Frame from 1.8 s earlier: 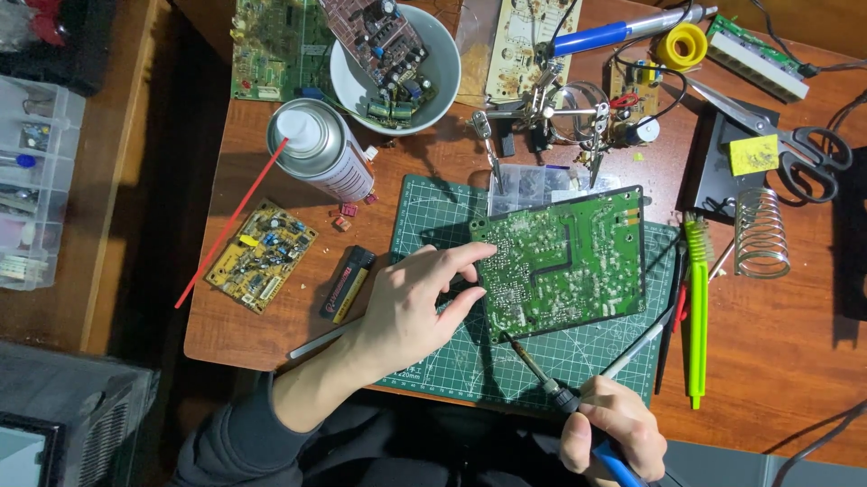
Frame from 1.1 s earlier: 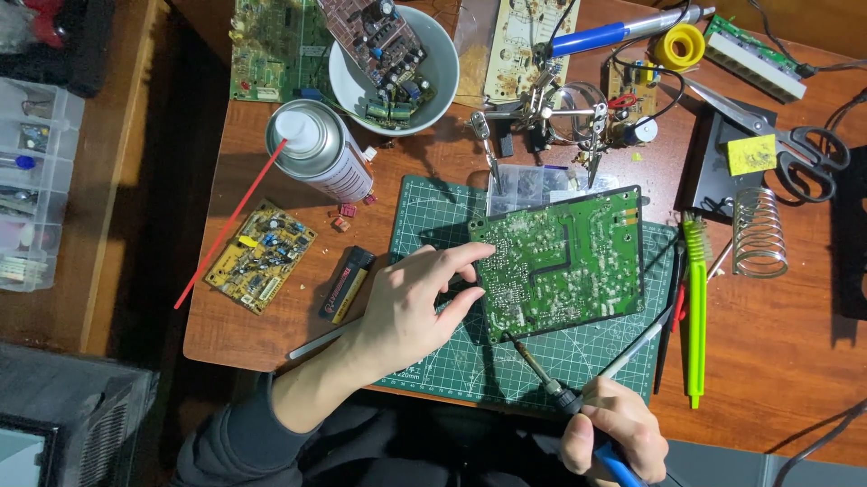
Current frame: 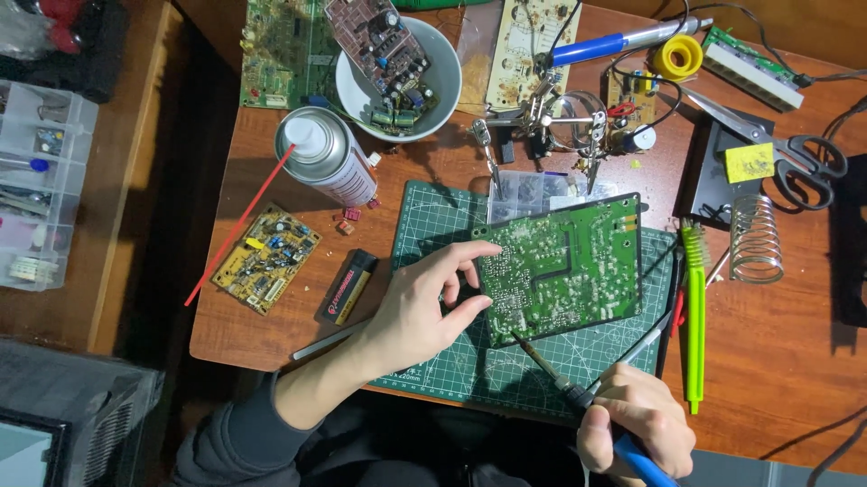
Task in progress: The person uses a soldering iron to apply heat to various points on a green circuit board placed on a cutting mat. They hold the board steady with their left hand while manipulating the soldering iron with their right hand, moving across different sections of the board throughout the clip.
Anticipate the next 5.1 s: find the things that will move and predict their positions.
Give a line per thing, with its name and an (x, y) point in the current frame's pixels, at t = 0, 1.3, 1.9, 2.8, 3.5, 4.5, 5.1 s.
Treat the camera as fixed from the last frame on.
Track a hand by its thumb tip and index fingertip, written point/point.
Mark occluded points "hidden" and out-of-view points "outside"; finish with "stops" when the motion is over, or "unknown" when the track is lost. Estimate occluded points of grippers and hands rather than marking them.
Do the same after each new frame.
blue-handled soldering iron: (580, 398) (572, 393) (574, 395) (575, 395) (564, 397) stops
left hand: (485, 303)/(494, 249) (486, 299)/(499, 254) (487, 299)/(482, 231) (485, 298)/(484, 232) stops
right hand: (594, 404)/(597, 415) (583, 396)/(587, 409) (589, 401)/(589, 413) (586, 400)/(588, 412) (573, 407)/(575, 414) stops

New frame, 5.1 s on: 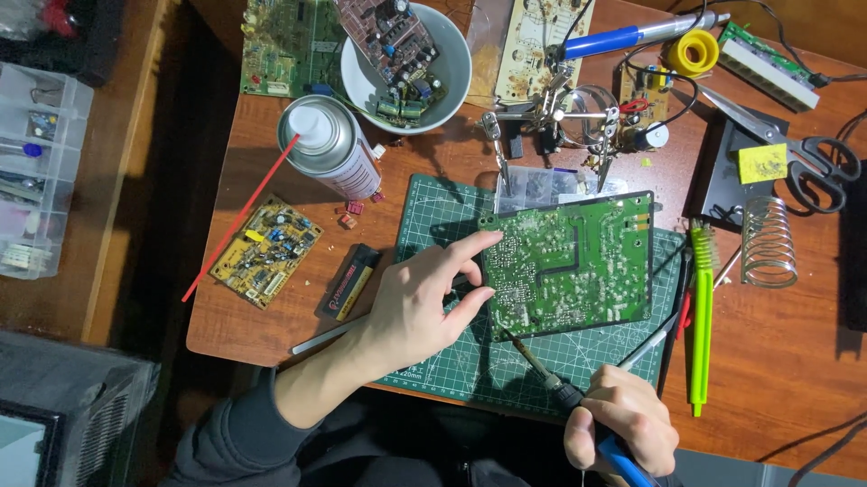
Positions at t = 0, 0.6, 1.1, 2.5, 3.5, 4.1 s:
blue-handled soldering iron: (570, 398) (572, 399) (565, 391) (560, 385) (560, 382) (576, 386)
left hand: (489, 290)/(492, 236) (485, 284)/(494, 238) (485, 282)/(495, 239) (484, 285)/(500, 240) (485, 283)/(499, 243) (484, 275)/(494, 255)
right hand: (577, 410)/(581, 414) (582, 410)/(585, 412) (570, 404)/(581, 403) (566, 398)/(576, 395) (566, 391)/(577, 390) (593, 394)/(595, 402)

